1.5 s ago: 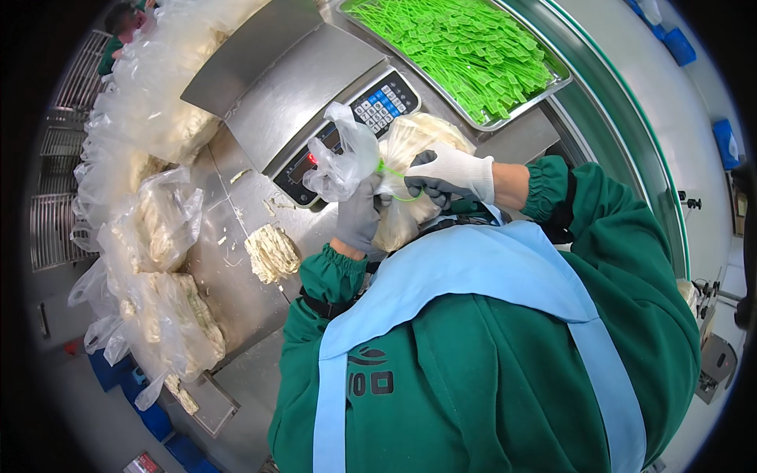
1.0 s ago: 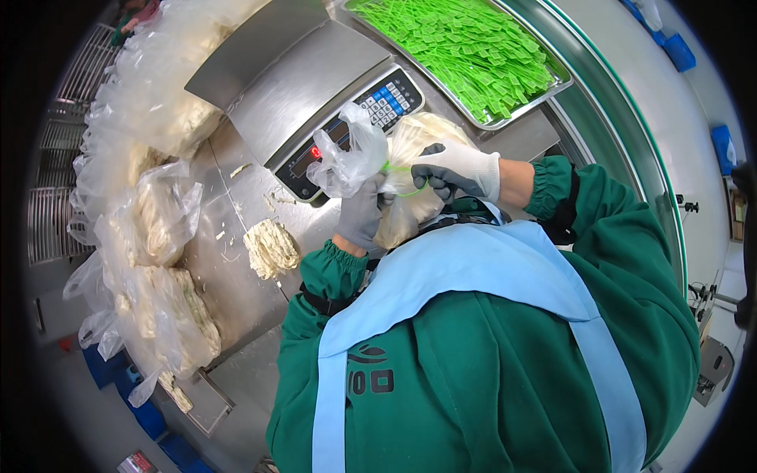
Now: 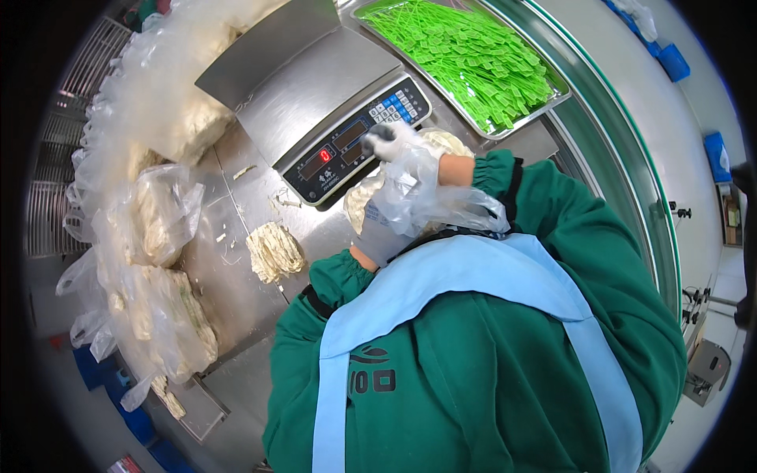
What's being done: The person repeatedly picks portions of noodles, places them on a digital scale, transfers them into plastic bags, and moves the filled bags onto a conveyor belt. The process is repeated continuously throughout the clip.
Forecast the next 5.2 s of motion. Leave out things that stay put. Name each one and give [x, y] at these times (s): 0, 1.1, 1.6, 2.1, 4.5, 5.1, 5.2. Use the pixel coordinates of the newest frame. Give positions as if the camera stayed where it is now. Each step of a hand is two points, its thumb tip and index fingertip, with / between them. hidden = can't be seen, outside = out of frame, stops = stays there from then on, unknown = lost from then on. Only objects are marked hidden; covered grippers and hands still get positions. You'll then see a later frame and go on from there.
clear plastic bag of noodles: [405, 183] [670, 125] [649, 124] [668, 160] hidden hidden hidden
green zip tie: hidden [605, 83] [593, 122] hidden hidden hidden hidden
narrow bundle of dried noodles: hidden hidden hidden hidden hidden [103, 83] [67, 130]
left hand: [421, 211]/[421, 190] [601, 134]/[600, 129] [610, 145]/[614, 140] [287, 109]/[268, 107] outside [173, 64]/[168, 72] [125, 124]/[123, 128]
right hand: [363, 143]/[360, 145] [650, 134]/[639, 125] [645, 153]/[648, 152] [550, 150]/[541, 133] [437, 218]/[433, 211] [440, 208]/[436, 201] [440, 208]/[436, 200]

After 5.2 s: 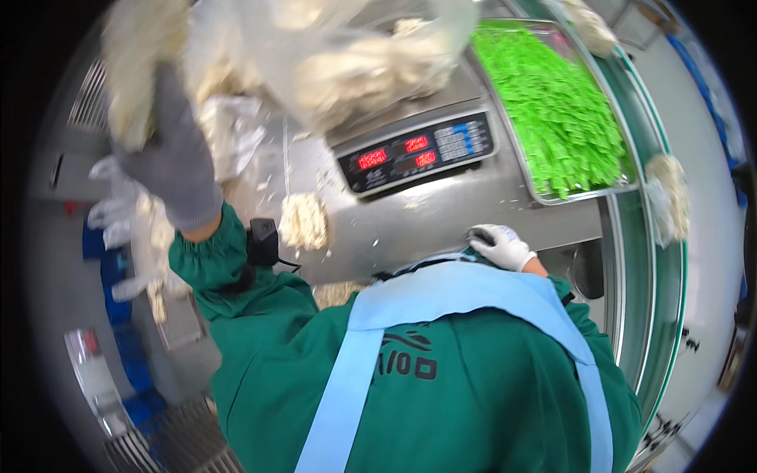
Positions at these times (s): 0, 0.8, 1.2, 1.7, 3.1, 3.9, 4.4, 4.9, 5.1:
clear plastic bag of noodles: [367, 65] [367, 65] [367, 65] [367, 65] [367, 65] [367, 65] [367, 65] [347, 69] [362, 68]
narrow bundle of dried noodles: [142, 59] [266, 235] stops
small clump of noodle strands: hidden hidden [316, 208] [354, 220] hidden [331, 154] hidden hidden hidden
left hand: [202, 71]/[200, 71] [323, 220]/[299, 208] [323, 230]/[305, 213] [359, 229]/[335, 208] [297, 221]/[286, 216] [332, 196]/[303, 173] [316, 195]/[314, 186] [276, 82]/[222, 73] outside
right hand: [472, 243]/[472, 234] [457, 249]/[457, 237] [427, 236]/[426, 224] [339, 208]/[344, 198] outside [343, 125]/[335, 93] outside outside outside

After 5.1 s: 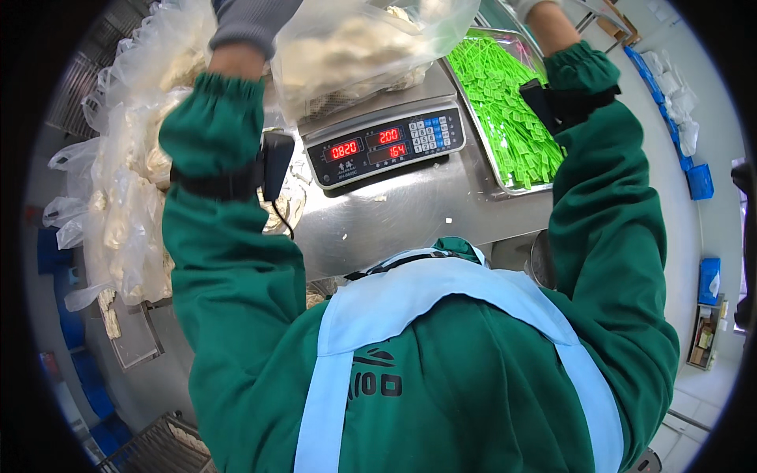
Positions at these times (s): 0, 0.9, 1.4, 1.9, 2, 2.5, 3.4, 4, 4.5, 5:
clear plastic bag of noodles: [361, 50] [453, 202] [440, 210] [458, 185] [454, 184] [417, 203] [425, 208] [417, 216] [435, 205] [432, 205]
green zip tie: hidden hidden hidden hidden hidden hidden hidden [451, 191] [422, 195] [431, 211]
left hand: outside [511, 107]/[496, 105] [427, 228]/[440, 155] [387, 250]/[377, 215] [380, 248]/[371, 217] [380, 195]/[378, 177] [431, 179]/[421, 171] [418, 180]/[414, 175] [420, 183]/[423, 180] [424, 193]/[427, 180]
right hand: outside [480, 178]/[481, 90] [427, 246]/[419, 217] [387, 256]/[380, 236] [393, 244]/[386, 222] [516, 182]/[530, 176] [456, 241]/[451, 218] [463, 197]/[447, 195] [428, 200]/[437, 220] [436, 188]/[435, 195]

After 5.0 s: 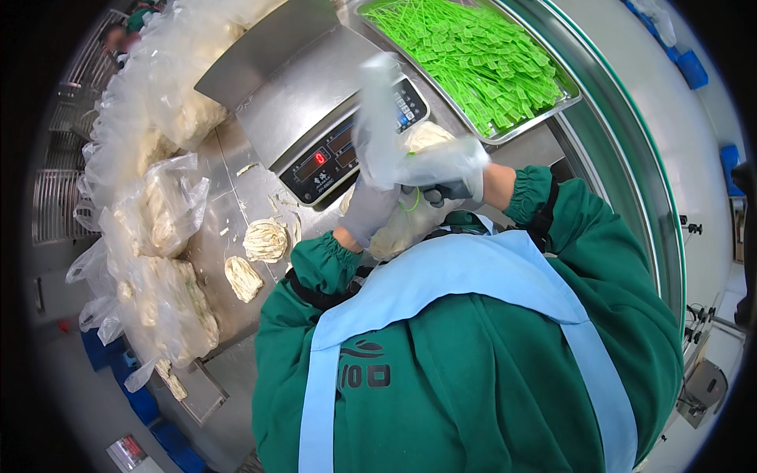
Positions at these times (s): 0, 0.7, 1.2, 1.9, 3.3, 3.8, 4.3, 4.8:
clear plastic bag of noodles: [408, 189] [389, 176] [360, 226] [454, 170] [660, 181] [660, 181] hidden hidden
green zip tie: [410, 195] [382, 177] [362, 165] [424, 125] [633, 174] hidden hidden hidden
left hand: [399, 179]/[398, 164] [425, 221]/[419, 193] [346, 229]/[346, 207] [411, 143]/[408, 108] [448, 266]/[437, 270] [390, 298]/[385, 302] [385, 292]/[384, 294] [328, 299]/[331, 296]
right hand: [405, 172]/[407, 179] [367, 129]/[367, 134] [418, 151]/[410, 134] [536, 233]/[509, 218] [569, 209]/[567, 202] [497, 234]/[495, 231] [481, 228]/[467, 219] [470, 233]/[470, 231]

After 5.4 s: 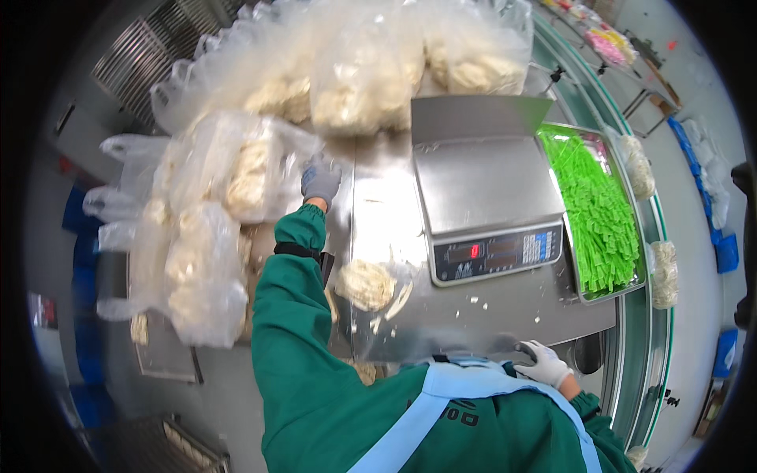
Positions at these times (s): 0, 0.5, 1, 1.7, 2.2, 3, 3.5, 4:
clear plastic bag of noodles: [361, 85] [380, 83] [352, 81] [467, 152] [494, 171] stops
round bundle of dried noodles: hidden hidden hidden hidden hidden hidden [595, 191] [499, 310]
left hand: [338, 164]/[320, 153] [363, 45]/[336, 36] [265, 23]/[276, 17] outside [408, 60]/[344, 27] [414, 121]/[324, 85] [489, 327]/[454, 295] [493, 315]/[495, 295]
right hand: [515, 367]/[518, 348] [518, 366]/[526, 354] [522, 353]/[527, 341] [538, 340]/[539, 324] [586, 279]/[588, 257] [503, 131]/[503, 117] [595, 231]/[604, 203] [517, 286]/[515, 265]

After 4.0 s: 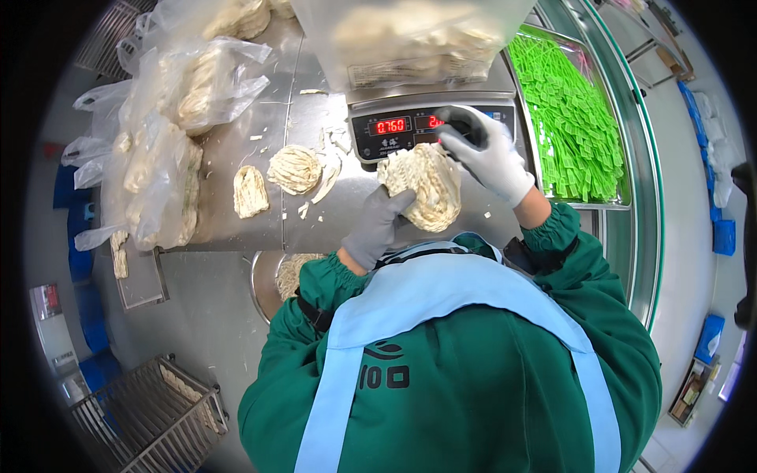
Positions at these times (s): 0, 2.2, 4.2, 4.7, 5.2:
clear plastic bag of noodles: [414, 41] [414, 41] [414, 41] [421, 40] [446, 103]
round bundle of dried noodles: [423, 186] [366, 214] hidden hidden hidden
left hand: [412, 189]/[421, 170] [338, 192]/[348, 185] [280, 120]/[251, 103] outside outside
right hand: [433, 148]/[435, 127] [346, 187]/[348, 182] outside outside unknown

